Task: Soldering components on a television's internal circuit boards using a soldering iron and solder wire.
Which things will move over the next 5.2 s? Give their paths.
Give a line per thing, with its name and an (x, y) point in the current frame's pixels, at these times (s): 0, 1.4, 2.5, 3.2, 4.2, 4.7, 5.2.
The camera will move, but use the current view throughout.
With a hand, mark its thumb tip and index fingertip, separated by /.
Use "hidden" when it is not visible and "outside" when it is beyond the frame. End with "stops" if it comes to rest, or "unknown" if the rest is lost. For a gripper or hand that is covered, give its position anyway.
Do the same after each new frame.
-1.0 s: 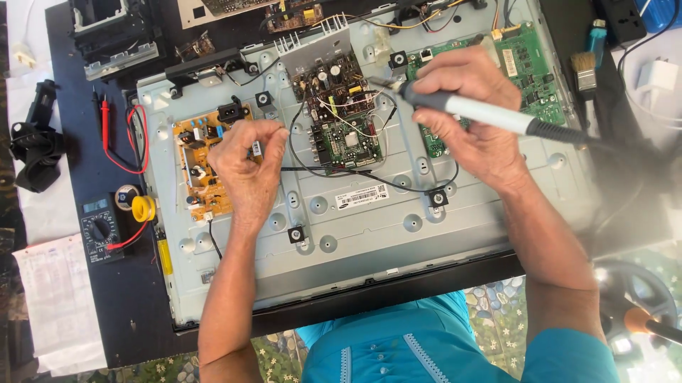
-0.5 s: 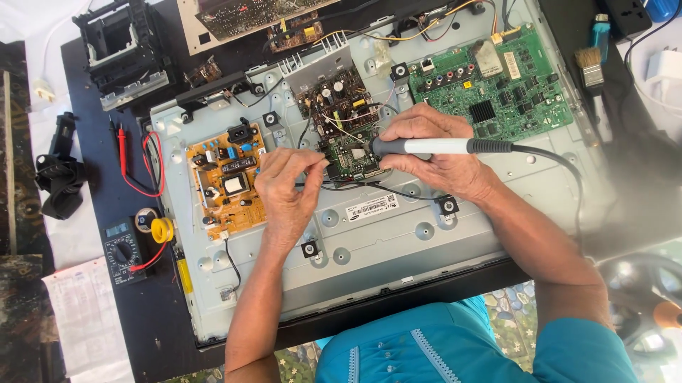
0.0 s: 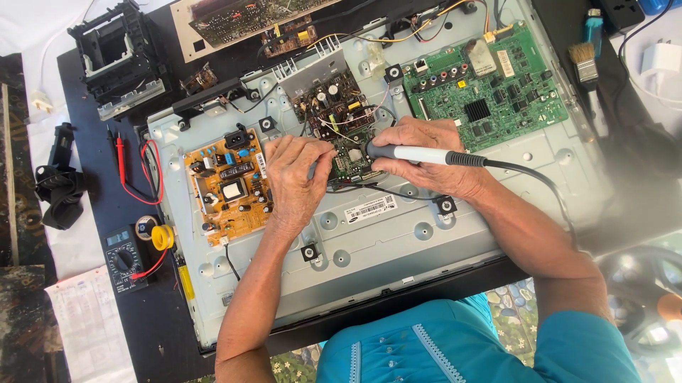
white and grey soldering iron: (420, 154) (410, 169) (406, 173) (406, 174) (406, 174) (406, 175) (411, 171)
left hand: (335, 147)/(333, 150) (342, 154)/(341, 156) (343, 151)/(345, 157) (344, 153)/(349, 155) (344, 152)/(351, 155) (347, 150)/(350, 153) (344, 147)/(346, 149)
right hand: (371, 158)/(375, 140) (369, 171)/(371, 157) (367, 172)/(367, 161) (367, 173)/(368, 162) (367, 173)/(368, 163) (368, 173)/(367, 162) (369, 170)/(373, 158)

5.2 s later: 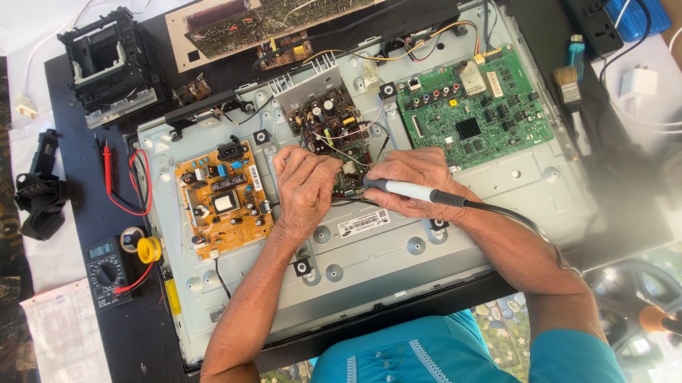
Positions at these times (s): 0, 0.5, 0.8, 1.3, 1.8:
white and grey soldering iron: (406, 189) (436, 172) (422, 176) (405, 186) (403, 188)
left hand: (339, 164)/(341, 166) (340, 170)/(340, 171) (334, 172)/(332, 174) stops
right hand: (364, 188)/(368, 176) (383, 170)/(388, 162) (371, 178)/(376, 165) (362, 187)/(364, 172) (362, 189)/(362, 173)

